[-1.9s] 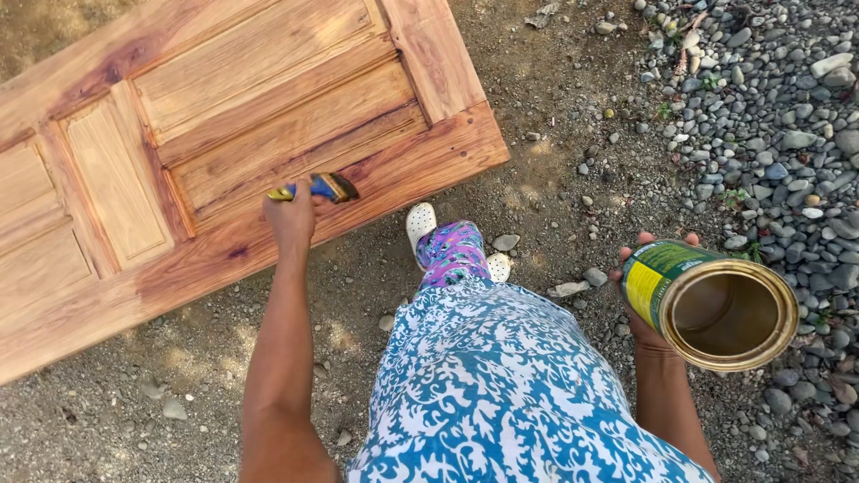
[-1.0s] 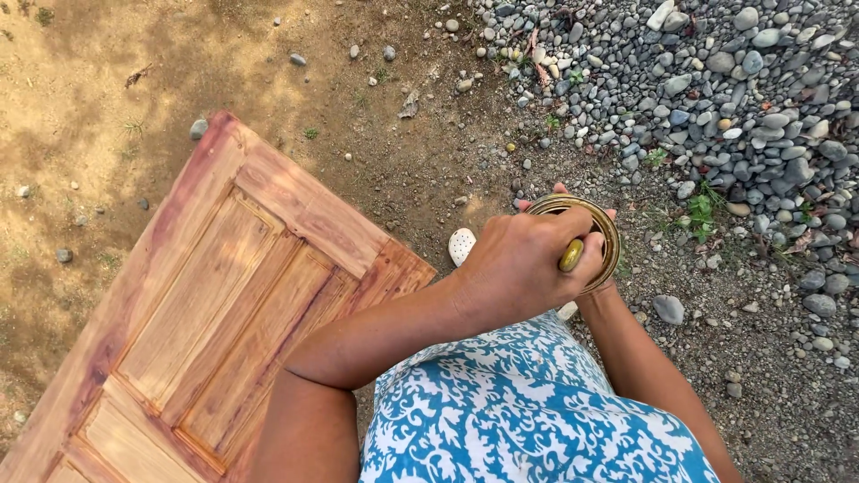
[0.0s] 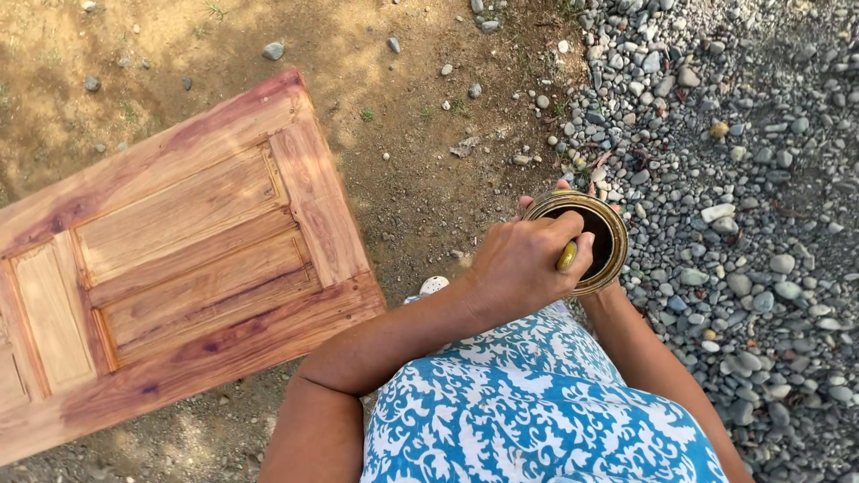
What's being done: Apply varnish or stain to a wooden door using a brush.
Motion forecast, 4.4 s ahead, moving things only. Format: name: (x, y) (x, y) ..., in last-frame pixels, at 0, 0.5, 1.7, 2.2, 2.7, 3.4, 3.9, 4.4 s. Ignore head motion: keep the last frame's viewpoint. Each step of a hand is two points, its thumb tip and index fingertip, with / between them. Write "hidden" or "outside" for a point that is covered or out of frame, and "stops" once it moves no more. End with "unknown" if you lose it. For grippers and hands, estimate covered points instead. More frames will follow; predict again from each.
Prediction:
blue and yellow paintbrush: (569, 252) (617, 194) (347, 72) outside (269, 61) (299, 188) (320, 187) (355, 280)
green and yellow varnish can: (577, 241) (609, 188) (430, 104) (375, 24) (338, 38) (338, 101) outside outside
left hand: (590, 241)/(569, 243) (637, 174)/(616, 184) (375, 97)/(361, 86) (262, 5)/(268, 14) (251, 94)/(265, 88) (292, 225)/(303, 217) (321, 191)/(324, 193) (351, 278)/(350, 278)
right hand: (613, 200)/(563, 183) (598, 156)/(570, 139) (437, 59)/(411, 79) (344, 5)/(335, 34) (322, 17)/(319, 47) (307, 99)/(307, 125) (292, 0)/(287, 28) outside

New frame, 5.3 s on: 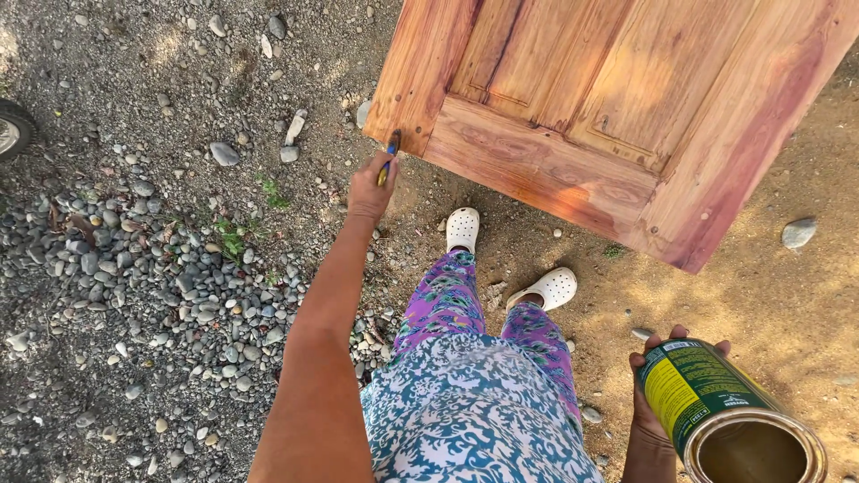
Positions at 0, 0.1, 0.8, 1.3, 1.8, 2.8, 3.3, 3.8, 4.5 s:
blue and yellow paintbrush: (391, 150) (418, 162) (413, 87) (513, 147) (594, 164) (618, 167) (610, 176) (577, 194) (565, 183)
green and yellow varnish can: (725, 416) (726, 417) (693, 435) (658, 440) (642, 475) outside outside outside outside
left hand: (403, 161)/(400, 161) (428, 171)/(423, 167) (421, 90)/(414, 95) (508, 145)/(508, 144) (603, 177)/(597, 177) (615, 160)/(610, 162) (611, 175)/(601, 175) (587, 198)/(578, 190) (577, 191)/(566, 189)
right hand: (728, 378)/(722, 355) (725, 380)/(722, 356) (701, 401)/(701, 379) (680, 406)/(681, 391) (670, 426)/(656, 407) outside/(709, 479) outside/(690, 470) outside outside

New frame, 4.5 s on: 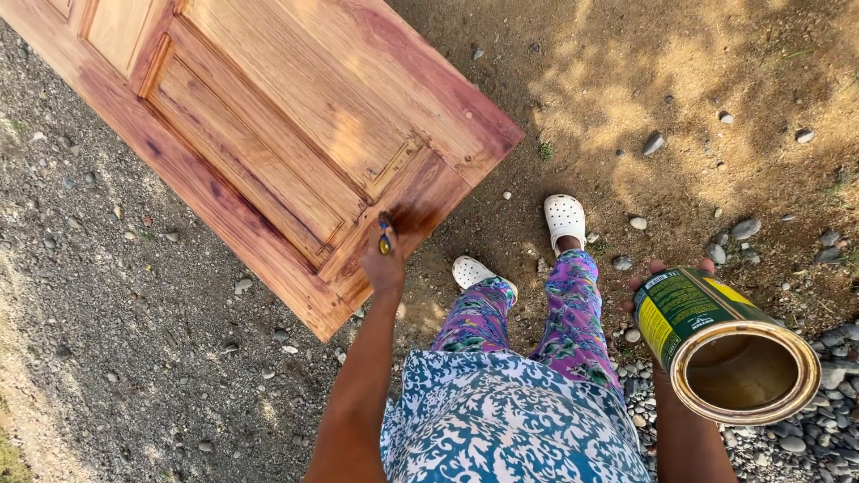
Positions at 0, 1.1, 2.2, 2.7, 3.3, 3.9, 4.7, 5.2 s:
blue and yellow paintbrush: (384, 229) (341, 236) (360, 224) (304, 178) (273, 150) (291, 166) (271, 167) (297, 265)
green and yellow varnish can: (725, 345) (637, 345) (565, 251) (501, 306) (471, 338) (466, 345) (455, 341) (458, 332)
left hand: (393, 222)/(392, 228) (338, 228)/(334, 225) (359, 221)/(364, 223) (308, 182)/(314, 182) (276, 151)/(282, 155) (295, 172)/(300, 178) (274, 172)/(279, 176) (293, 264)/(297, 265)
right hand: (717, 277)/(704, 264) (628, 290)/(614, 274) (544, 198)/(523, 187) (491, 249)/(456, 251) (470, 281)/(450, 273) (475, 286)/(439, 274) (454, 288)/(438, 266) (457, 285)/(441, 260)

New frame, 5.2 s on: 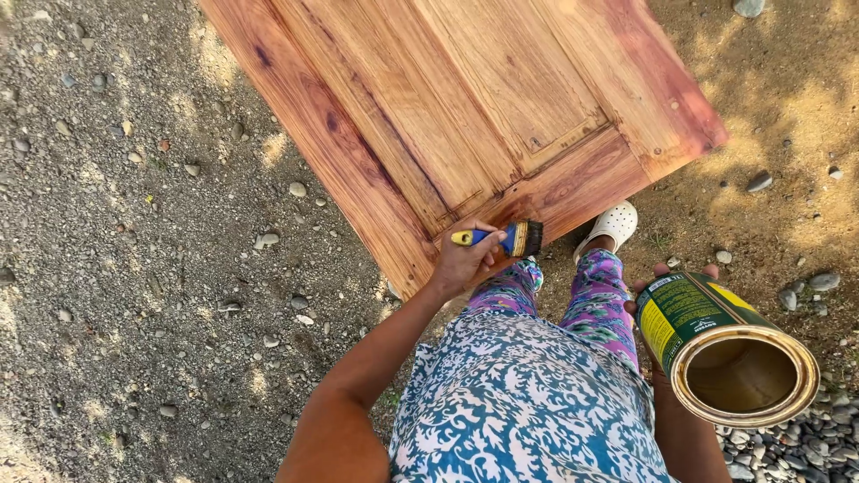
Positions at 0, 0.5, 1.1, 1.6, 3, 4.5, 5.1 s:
blue and yellow paintbrush: (503, 239) (508, 261) (485, 257) (722, 363) (661, 317) (575, 123) (539, 43)
green and yellow varnish can: (725, 349) (740, 322) (723, 308) (677, 294) (672, 306) (784, 300) (776, 304)
left hand: (501, 237)/(499, 239) (515, 247)/(508, 254) (467, 231)/(467, 246) (736, 381)/(704, 372) (657, 309)/(640, 313) (559, 123)/(556, 128) (525, 37)/(523, 45)
right hand: (723, 296)/(711, 266) (735, 275)/(720, 257) (745, 268)/(708, 250) (752, 274)/(696, 228) (754, 293)/(685, 240) (809, 255)/(765, 229) (801, 273)/(767, 249)

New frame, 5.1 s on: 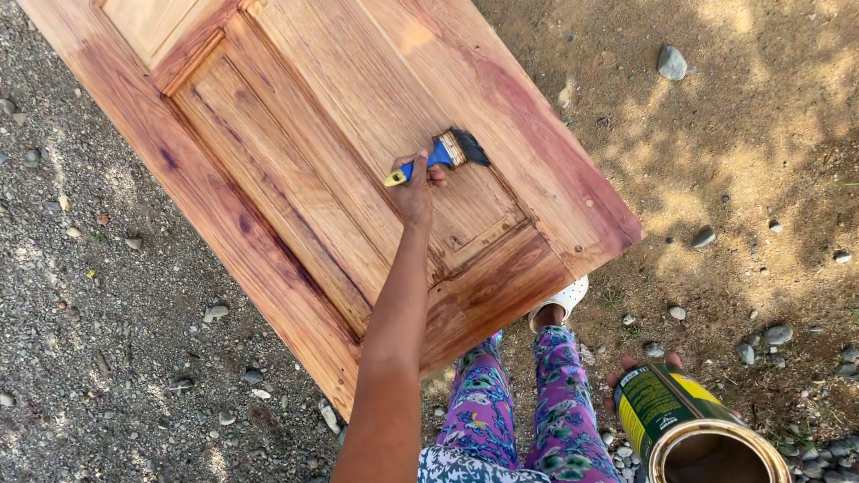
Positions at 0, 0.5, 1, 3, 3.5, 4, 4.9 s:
blue and yellow paintbrush: (438, 156) (436, 165) (427, 125) (478, 242) stops
green and yellow varnish can: (695, 432) (635, 443) (635, 477) hidden outside outside outside
left hand: (421, 151)/(421, 158) (425, 170)/(431, 173) (426, 123)/(426, 135) (458, 229)/(457, 236) (459, 230)/(463, 237) (459, 237)/(459, 245) (462, 228)/(460, 240)
right hand: (717, 397)/(683, 366) (702, 424)/(677, 394) outside/(617, 472) unknown

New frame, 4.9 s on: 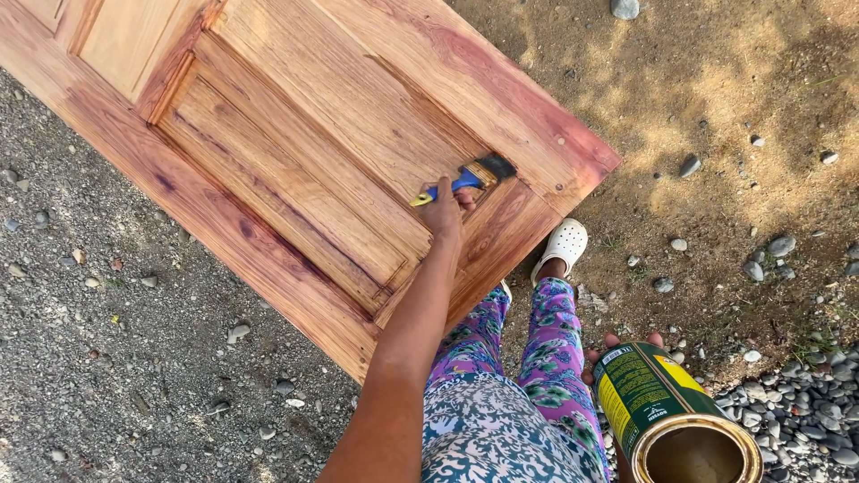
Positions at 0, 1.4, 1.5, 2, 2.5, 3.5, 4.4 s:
blue and yellow paintbrush: (464, 180) (461, 174) (444, 194) (455, 190) (477, 228) (455, 239) (475, 191)
left hand: (449, 174)/(451, 185) (462, 165)/(457, 165) (449, 178)/(444, 176) (473, 178)/(468, 174) (489, 233)/(491, 234) (473, 251)/(481, 235) (489, 184)/(481, 187)
right hand: (669, 357)/(654, 337) (668, 346)/(636, 335) (656, 333)/(604, 337) (655, 334)/(603, 335) (668, 345)/(634, 334) (676, 348)/(624, 342) (675, 357)/(659, 342)

